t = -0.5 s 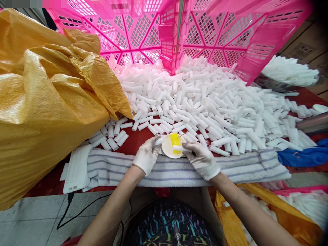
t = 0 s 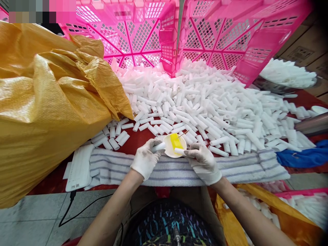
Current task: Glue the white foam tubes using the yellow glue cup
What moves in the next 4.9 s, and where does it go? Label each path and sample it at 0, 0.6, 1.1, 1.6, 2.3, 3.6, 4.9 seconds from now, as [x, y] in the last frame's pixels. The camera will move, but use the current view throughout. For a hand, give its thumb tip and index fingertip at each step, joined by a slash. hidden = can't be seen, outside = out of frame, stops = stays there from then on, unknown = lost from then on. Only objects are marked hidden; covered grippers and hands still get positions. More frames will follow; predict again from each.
white foam tube: [182, 151] [187, 179] hidden hidden hidden hidden hidden
short white foam tube: [159, 147] [179, 178] hidden hidden hidden hidden hidden
white foam tube: [218, 152] [218, 152] [218, 152] [209, 147] [181, 144] [186, 151] hidden
short white foam tube: hidden hidden hidden [150, 135] [156, 141] [168, 152] hidden
left hand: [164, 149]/[162, 143] [181, 162]/[180, 179] [156, 138]/[158, 131] [154, 137]/[153, 130] [159, 142]/[159, 137] [176, 153]/[169, 148] [177, 160]/[166, 133]
right hand: [183, 153]/[186, 156] [188, 173]/[192, 179] unknown

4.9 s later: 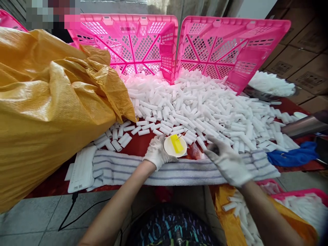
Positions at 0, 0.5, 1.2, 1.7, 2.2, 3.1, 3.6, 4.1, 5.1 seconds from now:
thin glue stick: [181, 136] [185, 138] [186, 147] [186, 146] [194, 144] [181, 136] stops
left hand: [178, 160]/[167, 135] [178, 159]/[169, 137] [178, 159]/[169, 137] [178, 159]/[169, 137] [178, 159]/[169, 137] [177, 159]/[168, 137] [165, 149]/[164, 137] [158, 135]/[162, 130] [156, 147]/[158, 142]

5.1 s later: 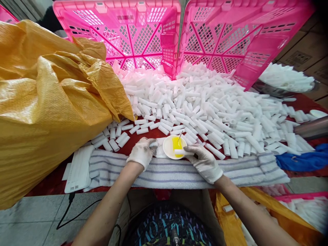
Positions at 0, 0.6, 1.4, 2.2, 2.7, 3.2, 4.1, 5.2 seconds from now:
white foam tube: [183, 152] [188, 153] [184, 170] [236, 186] hidden hidden hidden hidden
short white foam tube: [153, 144] [172, 157] [175, 168] [221, 187] hidden hidden hidden hidden
white foam tube: [215, 152] [215, 152] [215, 152] [215, 152] [214, 150] [209, 154] [193, 154] [182, 154]
short white foam tube: hidden hidden hidden hidden [151, 136] [177, 169] [174, 162] [158, 147]
left hand: [154, 147]/[156, 142] [178, 159]/[173, 153] [184, 154]/[180, 172] [196, 166]/[198, 163] [154, 137]/[152, 132] [181, 168]/[180, 152] [179, 162]/[176, 152] [163, 150]/[157, 145]
right hand: [186, 155]/[185, 147] [196, 144]/[192, 147] [187, 165]/[192, 171] [239, 177]/[233, 173] [215, 152]/[218, 149] [212, 158]/[212, 149] [200, 148]/[192, 149] [182, 154]/[185, 159]

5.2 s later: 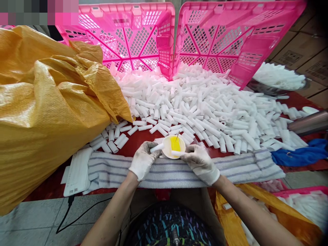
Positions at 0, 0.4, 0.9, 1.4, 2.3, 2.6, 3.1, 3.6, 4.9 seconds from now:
white foam tube: [180, 154] [185, 155] [200, 177] hidden hidden hidden hidden hidden hidden
short white foam tube: [157, 148] [168, 157] [192, 176] hidden hidden hidden hidden hidden hidden
white foam tube: hidden hidden hidden hidden [204, 145] [180, 142] [182, 148] [182, 151] [225, 181]
short white foam tube: hidden hidden hidden hidden [151, 145] [156, 142] [156, 141] [156, 144] [217, 179]
left hand: [162, 150]/[156, 145] [173, 159]/[168, 154] [188, 164]/[190, 173] [134, 142]/[132, 137] [153, 147]/[154, 139] [158, 144]/[157, 140] [158, 143]/[156, 139] [159, 147]/[157, 141] [216, 164]/[214, 178]
right hand: [180, 154]/[184, 159] [192, 149]/[189, 149] [201, 165]/[199, 173] [204, 141]/[205, 141] [202, 144]/[200, 136] [185, 141]/[183, 139] [185, 150]/[183, 143] [185, 154]/[183, 150] [226, 169]/[222, 178]

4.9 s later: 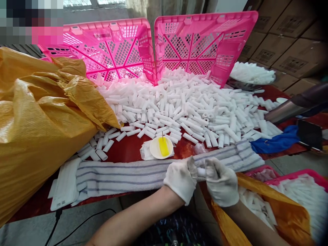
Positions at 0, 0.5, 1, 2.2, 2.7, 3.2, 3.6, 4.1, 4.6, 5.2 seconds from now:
white foam tube: [191, 138] [191, 138] hidden [170, 151] [172, 154] [167, 147] [169, 164] [196, 183] hidden hidden
white foam tube: hidden hidden [133, 140] [133, 152] [133, 152] [133, 152] [133, 152] [133, 152] [133, 152] [130, 155]
short white foam tube: hidden hidden hidden [135, 140] [139, 141] [148, 149] [159, 166] [187, 184] hidden hidden
left hand: [195, 159]/[196, 172] [139, 130]/[136, 127] [137, 140]/[135, 133] [133, 142]/[136, 137] [140, 142]/[139, 136] [152, 151]/[153, 144] [158, 157]/[161, 168] [187, 166]/[190, 186] [121, 142]/[119, 137] [133, 146]/[134, 142]
right hand: [204, 162]/[202, 171] [203, 144]/[203, 140] unknown

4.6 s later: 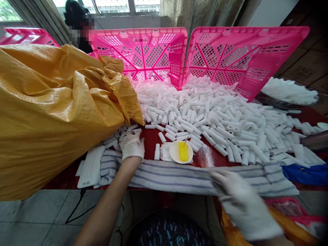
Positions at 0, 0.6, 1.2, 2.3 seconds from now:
white foam tube: [157, 152] [155, 153] [188, 147] [190, 160]
left hand: [144, 139]/[142, 134] [153, 145]/[153, 141] [159, 139]/[157, 138] [162, 143]/[162, 138]
right hand: [220, 184]/[211, 173] [158, 156]/[155, 155] [192, 145]/[190, 145] [191, 162]/[197, 166]

